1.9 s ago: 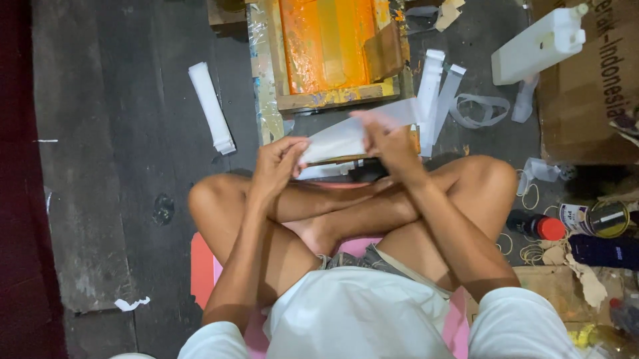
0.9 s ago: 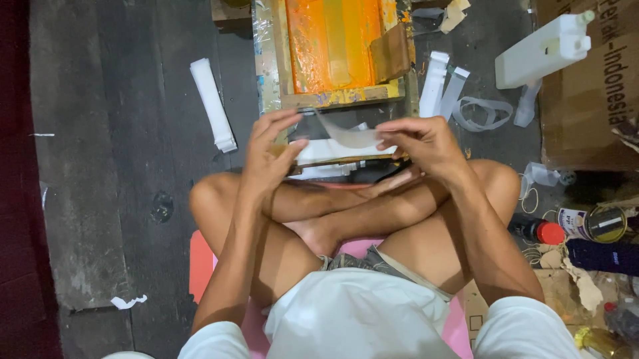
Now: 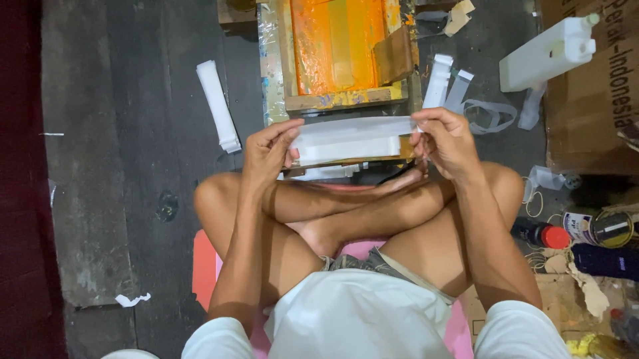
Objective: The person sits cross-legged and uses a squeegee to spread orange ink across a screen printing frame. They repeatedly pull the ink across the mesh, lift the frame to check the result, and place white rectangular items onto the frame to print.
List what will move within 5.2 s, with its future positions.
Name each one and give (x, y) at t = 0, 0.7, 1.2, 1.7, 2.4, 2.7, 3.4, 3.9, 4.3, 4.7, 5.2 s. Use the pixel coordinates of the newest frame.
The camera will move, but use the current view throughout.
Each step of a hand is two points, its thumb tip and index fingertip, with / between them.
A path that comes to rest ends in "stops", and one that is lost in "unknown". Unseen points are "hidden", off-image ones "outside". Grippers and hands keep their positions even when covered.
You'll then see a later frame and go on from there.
translucent plastic strip: (354, 128) (373, 137) (349, 135) (358, 139) (358, 134) (356, 143) (354, 142) stops
left hand: (296, 130)/(300, 120) (306, 136)/(313, 130) (293, 137)/(300, 129) (358, 149)/(360, 118) (325, 146)/(325, 141) (326, 148)/(326, 141) (320, 149)/(319, 142) stops
right hand: (421, 120)/(415, 112) (368, 138)/(370, 124) (407, 115)/(393, 111) (377, 146)/(369, 136) (412, 125)/(414, 105) (388, 134)/(386, 120) (389, 138)/(387, 126) (389, 139)/(394, 130) (390, 142)/(396, 117) (388, 142)/(392, 135) (390, 144)/(399, 120)

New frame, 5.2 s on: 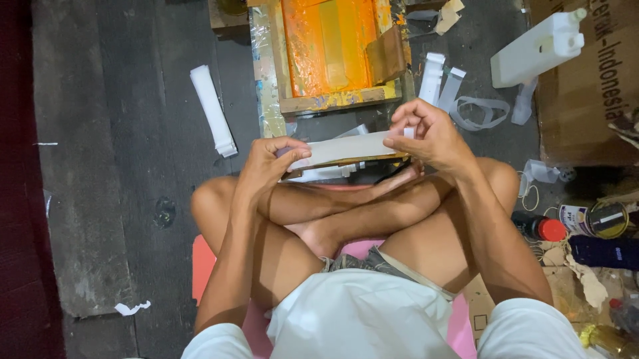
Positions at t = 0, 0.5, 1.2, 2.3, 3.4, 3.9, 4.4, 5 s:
translucent plastic strip: (347, 147) (350, 148) (351, 139) (346, 79) (337, 65) (337, 67) (337, 72) hidden
wooden screen printing frame: (336, 47) (336, 47) (336, 47) outside outside outside outside (335, 42)
left hand: (314, 153)/(312, 147) (318, 157)/(318, 150) (311, 143)/(310, 136) (273, 36)/(258, 29) (267, 13)/(256, 15) (268, 15)/(257, 17) (272, 31)/(262, 32) (293, 114)/(283, 104)
right hand: (386, 144)/(394, 119) (385, 142)/(382, 136) (406, 128)/(394, 118) (375, 135)/(363, 118) (351, 127)/(338, 114) (352, 125)/(337, 116) (362, 133)/(340, 121) (371, 146)/(357, 142)

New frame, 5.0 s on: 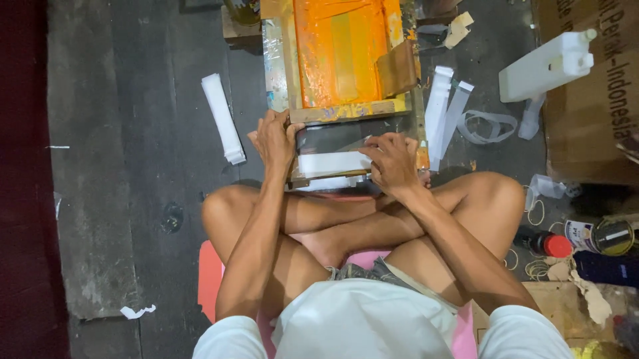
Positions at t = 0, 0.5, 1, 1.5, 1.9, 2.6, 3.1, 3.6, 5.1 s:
stack of white strips: (341, 164) (353, 162) (355, 165) (354, 155) (352, 156) (353, 158) stops
wooden screen printing frame: (344, 55) (346, 64) (346, 64) (346, 64) (346, 64) (346, 64) (346, 64) (344, 41) (345, 40)
wooden squeegee: (396, 69) (396, 69) (396, 69) (396, 69) (396, 69) (396, 69) (396, 69) (396, 70) (354, 71)
left hand: (301, 124)/(291, 114) (327, 158)/(316, 137) (322, 177)/(322, 162) (318, 161)/(315, 148) (311, 162)/(314, 150) (315, 172)/(314, 147) (320, 172)/(316, 150) (304, 79)/(303, 73) (297, 58)/(288, 57)
right hand: (377, 157)/(364, 153) (384, 170)/(379, 147) (390, 170)/(385, 157) (395, 156)/(395, 144) (394, 156)/(392, 148) (394, 168)/(392, 140) (395, 162)/(394, 139) (395, 86)/(411, 85) (367, 78)/(363, 64)

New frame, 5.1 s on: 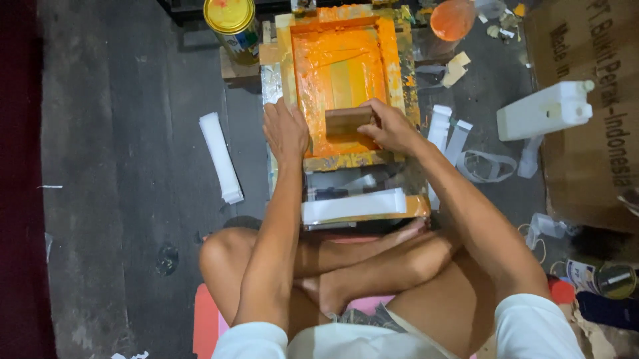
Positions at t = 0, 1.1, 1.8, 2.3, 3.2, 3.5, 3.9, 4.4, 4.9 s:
wooden squeegee: (350, 121) (353, 148) (340, 73) (348, 108) (346, 77) (344, 64) (349, 139) (351, 140) (343, 71)
left hand: (294, 105)/(284, 102) (289, 106)/(286, 100) (290, 102)/(284, 96) (290, 104)/(285, 101) (290, 105)/(278, 86) (290, 106)/(278, 83) (291, 109)/(281, 89) (288, 118)/(283, 103) (286, 105)/(282, 91)
right hand: (363, 125)/(359, 112) (374, 149)/(361, 139) (352, 82)/(353, 71) (359, 109)/(354, 102) (355, 92)/(355, 70) (350, 71)/(353, 62) (369, 139)/(355, 129) (363, 145)/(358, 129) (352, 87)/(354, 71)

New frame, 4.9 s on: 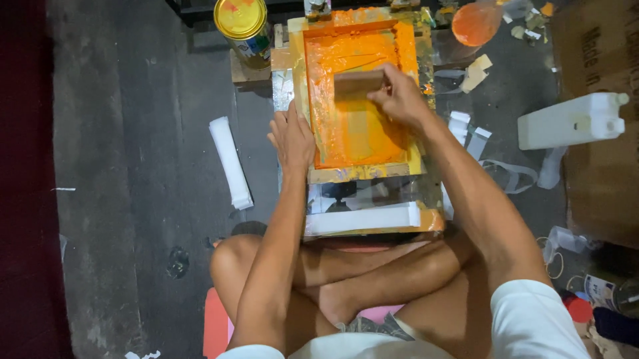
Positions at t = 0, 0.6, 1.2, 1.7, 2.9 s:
wooden squeegee: (360, 84) (366, 146) (361, 128) (362, 77) (362, 98)
right hand: (369, 99)/(372, 83) (383, 147)/(373, 138) (373, 138)/(370, 117) (371, 80)/(373, 73) (371, 109)/(371, 90)

